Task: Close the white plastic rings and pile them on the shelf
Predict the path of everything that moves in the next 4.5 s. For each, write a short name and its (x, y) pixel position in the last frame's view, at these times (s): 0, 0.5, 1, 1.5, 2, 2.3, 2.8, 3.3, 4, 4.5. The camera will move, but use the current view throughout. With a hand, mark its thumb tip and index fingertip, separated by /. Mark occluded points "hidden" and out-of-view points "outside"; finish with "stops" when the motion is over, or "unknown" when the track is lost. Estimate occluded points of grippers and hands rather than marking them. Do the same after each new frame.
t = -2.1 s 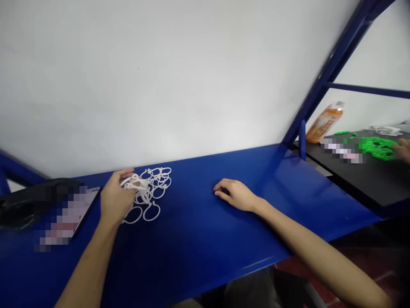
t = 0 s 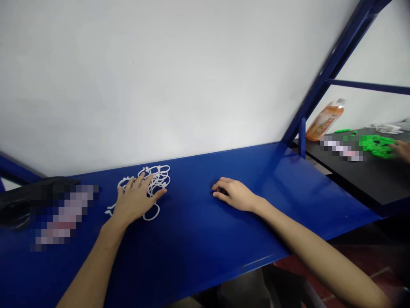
bunch of white plastic rings: (140, 190) (137, 187) (138, 192) (141, 194) (133, 196) (127, 197) (129, 204) stops
white plastic ring: hidden hidden hidden hidden hidden (168, 183) (196, 187) (210, 203) (214, 213) (234, 176)
white plastic ring: (151, 212) (150, 205) (157, 208) (157, 208) (157, 208) (154, 225) (153, 227) stops
left hand: (163, 188)/(152, 175) (155, 181)/(143, 179) (135, 171)/(131, 173) (154, 163)/(144, 155) unknown
right hand: (215, 194)/(213, 191) (215, 194)/(213, 191) (215, 194)/(213, 191) (215, 194)/(214, 192) (215, 195)/(214, 192) (215, 194)/(214, 192) (209, 191)/(208, 187) (209, 198)/(207, 198) (208, 208)/(205, 209) (234, 172)/(230, 167)

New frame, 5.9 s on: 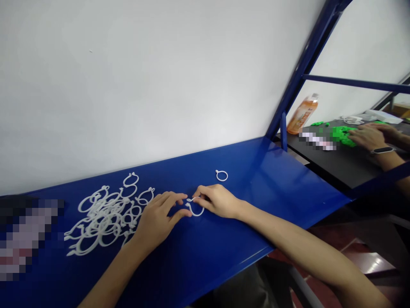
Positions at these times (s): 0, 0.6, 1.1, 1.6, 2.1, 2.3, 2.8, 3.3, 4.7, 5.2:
white plastic ring: (197, 207) (194, 216) (212, 174) stops
white plastic ring: (146, 198) (146, 198) (147, 197) (147, 196) (173, 200) (181, 201) (194, 211) (192, 214) (216, 169) (216, 169)
left hand: (190, 208)/(186, 199) (185, 204)/(185, 209) (156, 188)/(157, 185) (152, 193)/(152, 189) (171, 195)/(174, 187) (181, 199)/(180, 193) (188, 207)/(183, 210) (186, 206)/(186, 213) (186, 203)/(182, 198) (183, 203)/(189, 201)
right hand: (195, 201)/(194, 201) (193, 211)/(191, 212) (213, 170)/(211, 171) (223, 164)/(221, 162) (197, 193)/(194, 180) (189, 211)/(188, 189) (193, 203)/(190, 205) (192, 210)/(189, 211) (190, 202)/(189, 197) (196, 193)/(191, 193)

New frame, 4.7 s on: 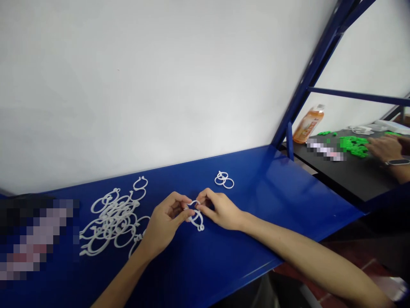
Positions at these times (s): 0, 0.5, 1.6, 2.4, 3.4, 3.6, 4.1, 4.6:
white plastic ring: (194, 208) (201, 206) (200, 219) (221, 168) (219, 170) stops
white plastic ring: hidden hidden hidden (161, 207) (189, 215) (199, 209) (197, 224) (199, 227)
left hand: (193, 208)/(189, 204) (190, 208)/(196, 207) (191, 210)/(194, 213) (163, 202)/(173, 196) (188, 205)/(191, 209) (187, 204)/(191, 198) (190, 209)/(192, 218) (192, 212)/(191, 224)
right hand: (197, 208)/(196, 203) (203, 199)/(198, 198) (198, 213)/(198, 214) (222, 171)/(223, 172) (197, 213)/(193, 210) (200, 203)/(200, 203) (197, 216)/(196, 220) (199, 218)/(197, 220)

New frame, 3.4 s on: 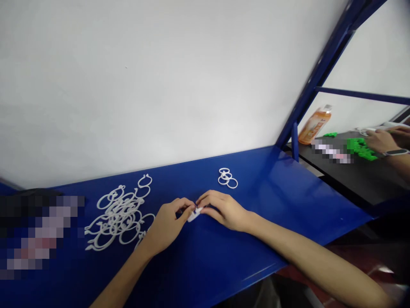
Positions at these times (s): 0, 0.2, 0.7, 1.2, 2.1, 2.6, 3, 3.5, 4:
white plastic ring: (194, 214) (204, 208) (201, 223) (204, 227) (223, 174) (220, 178) stops
white plastic ring: (145, 181) (145, 181) (145, 181) (145, 181) (145, 181) (153, 186) (187, 191) (201, 210) (205, 226)
left hand: (193, 204)/(195, 208) (192, 203)/(195, 197) (194, 208)/(196, 217) (196, 211)/(196, 223) (155, 189)/(146, 182) (158, 190)/(156, 190) (187, 200)/(189, 199) (196, 205)/(197, 199) (197, 210)/(196, 220)
right hand: (202, 212)/(198, 209) (205, 202)/(204, 203) (202, 215)/(200, 219) (204, 217)/(201, 219) (224, 177)/(222, 176) (223, 176)/(222, 175) (208, 195)/(206, 190) (204, 204)/(201, 206) (202, 220)/(200, 220)

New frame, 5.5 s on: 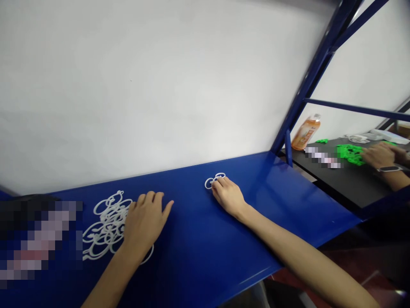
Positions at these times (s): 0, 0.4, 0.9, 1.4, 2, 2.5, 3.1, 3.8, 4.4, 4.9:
white plastic ring: hidden hidden (195, 204) (198, 214) (199, 228) (200, 230) (199, 212) (217, 192) stops
white plastic ring: (144, 227) (144, 227) (144, 227) (144, 227) (144, 227) (144, 227) (144, 227) (143, 228) (143, 229) (164, 214)
left hand: (171, 201)/(163, 196) (159, 205)/(152, 208) (192, 213)/(193, 214) (193, 209)/(193, 206) (197, 217)/(193, 223) (198, 219)/(193, 223) (196, 213)/(195, 202) (151, 218)/(165, 214) (143, 222)/(152, 218) (162, 206)/(159, 210)
right hand: (214, 187)/(214, 189) (213, 188)/(215, 187) (200, 207)/(199, 197) (200, 211)/(200, 211) (201, 221)/(199, 226) (203, 223)/(199, 229) (202, 214)/(197, 206) (218, 187)/(219, 187) (218, 185)/(220, 186) (209, 195)/(211, 195)

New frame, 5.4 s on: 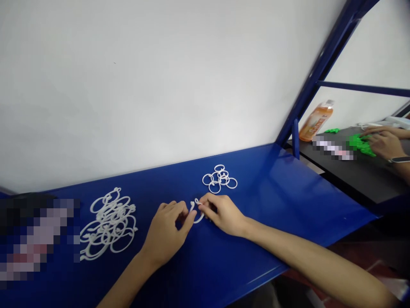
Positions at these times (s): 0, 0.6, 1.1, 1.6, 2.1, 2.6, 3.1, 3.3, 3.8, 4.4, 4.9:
bunch of white plastic rings: (109, 224) (109, 224) (109, 224) (109, 224) (109, 224) (109, 224) (109, 224) (109, 224) (109, 224) (109, 224) (100, 226)
white plastic ring: (196, 212) (198, 227) (201, 210) (223, 181) (222, 185) stops
white plastic ring: hidden hidden hidden (156, 251) (170, 235) (191, 217) (199, 223) (200, 227) (202, 232) (225, 176) (227, 180)
left hand: (192, 211)/(184, 223) (196, 214)/(193, 215) (194, 211)/(195, 214) (165, 235)/(170, 221) (175, 220)/(171, 225) (187, 208)/(182, 209) (195, 216)/(192, 211) (197, 220)/(195, 224) (198, 223)/(195, 229) (137, 207)/(144, 197) (136, 209)/(140, 213)
right hand: (199, 208)/(199, 210) (200, 218)/(202, 221) (204, 204)/(205, 204) (227, 177)/(230, 182) (226, 179)/(231, 184) (202, 207)/(203, 201) (200, 215)/(196, 216) (201, 219)/(196, 221) (203, 225)/(199, 224) (230, 171)/(228, 172) (229, 171)/(228, 173)

